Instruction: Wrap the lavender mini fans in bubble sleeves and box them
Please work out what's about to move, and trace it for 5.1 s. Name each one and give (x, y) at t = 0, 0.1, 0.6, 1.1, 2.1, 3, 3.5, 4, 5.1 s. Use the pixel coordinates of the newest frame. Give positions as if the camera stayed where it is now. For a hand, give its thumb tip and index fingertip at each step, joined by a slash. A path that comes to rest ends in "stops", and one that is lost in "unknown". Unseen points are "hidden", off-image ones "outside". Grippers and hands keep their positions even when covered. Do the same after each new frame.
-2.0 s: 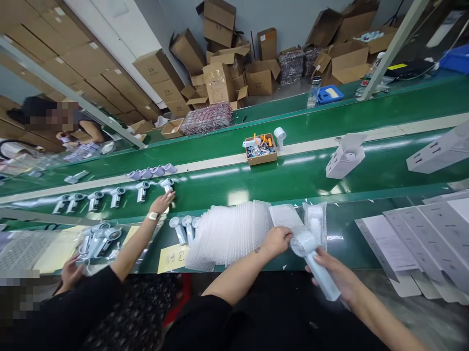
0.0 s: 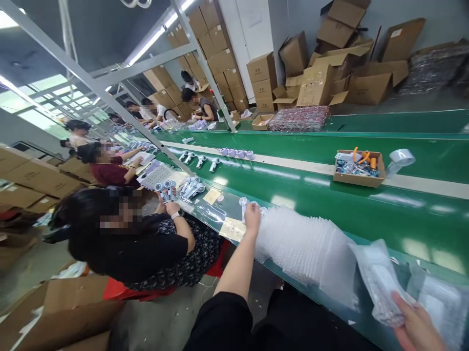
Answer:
lavender mini fan: (244, 207) (244, 209) (287, 215) outside outside outside (452, 340) (416, 290) (416, 290)
bubble sleeve: hidden hidden hidden (341, 254) (393, 269) outside (453, 338) (415, 286) (415, 286)
lavender mini fan: (254, 212) (254, 212) (254, 212) (254, 212) (254, 212) (254, 212) (252, 212) (268, 209) (387, 336)
left hand: (260, 211)/(260, 209) (245, 210)/(242, 210) (283, 218)/(285, 226) (341, 290)/(344, 290) (394, 318)/(395, 316) outside (255, 215)/(253, 213) (268, 215)/(269, 221) (354, 278)/(353, 279)
right hand: (385, 293)/(394, 290) (380, 291)/(389, 284) (344, 259)/(339, 257) (433, 346)/(429, 335) (428, 334)/(426, 326) outside unknown

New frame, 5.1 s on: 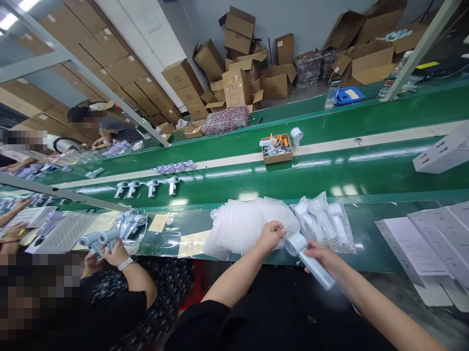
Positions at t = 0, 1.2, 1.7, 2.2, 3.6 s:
lavender mini fan: (308, 258) (322, 283) (314, 241) (310, 220) (330, 215)
bubble sleeve: (284, 219) (319, 278) (313, 240) (311, 221) (331, 218)
lavender mini fan: (215, 214) (215, 214) (215, 214) (201, 213) (309, 257)
left hand: (285, 232)/(285, 233) (345, 314)/(339, 306) (204, 217)/(206, 216) (203, 216)/(203, 216) (286, 230)/(288, 231)
right hand: (303, 248)/(302, 244) (345, 267)/(331, 271) unknown

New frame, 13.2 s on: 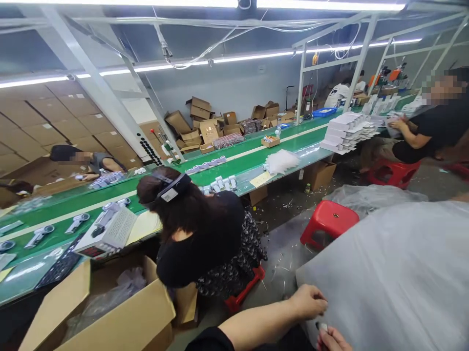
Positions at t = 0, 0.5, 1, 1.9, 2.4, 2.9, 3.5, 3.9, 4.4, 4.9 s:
stack of bubble sleeves: (281, 162) (281, 162) (281, 162) (287, 154) stops
lavender mini fan: hidden hidden (266, 167) (266, 167) (266, 168) (263, 166) (305, 142) (311, 142) (316, 140) (317, 140)
bubble sleeve: hidden hidden hidden hidden hidden hidden hidden (295, 151) (302, 142) (307, 142)
left hand: (322, 306)/(326, 304) (284, 193)/(284, 193) (280, 165)/(281, 165) (290, 149)/(287, 150) (274, 167)/(269, 169) (266, 162)/(264, 166) (303, 139)/(303, 143) (301, 154)/(301, 156) (305, 144)/(304, 145) (307, 144)/(307, 145)

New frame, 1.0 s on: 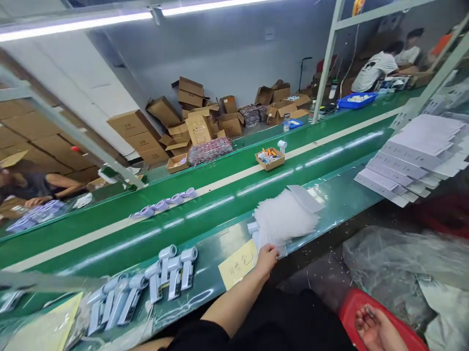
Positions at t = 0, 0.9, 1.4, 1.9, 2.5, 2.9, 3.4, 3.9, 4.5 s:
stack of bubble sleeves: (287, 216) (296, 206) stops
lavender mini fan: (254, 229) (254, 229) (255, 231) (247, 233) (334, 187) (347, 186) (364, 197) (367, 197) (370, 198)
bubble sleeve: hidden hidden hidden hidden hidden (313, 194) (330, 182) (341, 184) (345, 173)
left hand: (277, 250)/(279, 251) (301, 207)/(296, 204) (267, 238)/(258, 238) (252, 228)/(250, 233) (332, 185)/(330, 190) (323, 213)/(322, 215) (332, 196)/(332, 196) (338, 196)/(337, 197) (347, 193)/(351, 195)
right hand: (361, 307)/(365, 309) (312, 208)/(305, 201) (313, 208)/(308, 203) (319, 206)/(317, 204) (331, 182)/(325, 186) (345, 180)/(338, 184) (362, 191)/(350, 192) (363, 193)/(350, 192) (364, 193)/(355, 194)

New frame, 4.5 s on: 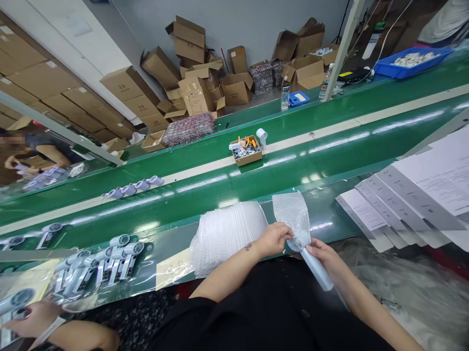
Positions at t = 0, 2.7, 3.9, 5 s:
lavender mini fan: (311, 258) (291, 211) stops
lavender mini fan: hidden (169, 251) (301, 248) (300, 260)
bubble sleeve: hidden hidden (268, 212) (275, 237)
left hand: (288, 239)/(293, 242) (173, 262)/(168, 261) (273, 229)/(274, 230) (291, 250)/(292, 253)
right hand: (308, 247)/(302, 239) (286, 215)/(296, 206) (297, 242)/(290, 228) (298, 250)/(304, 250)

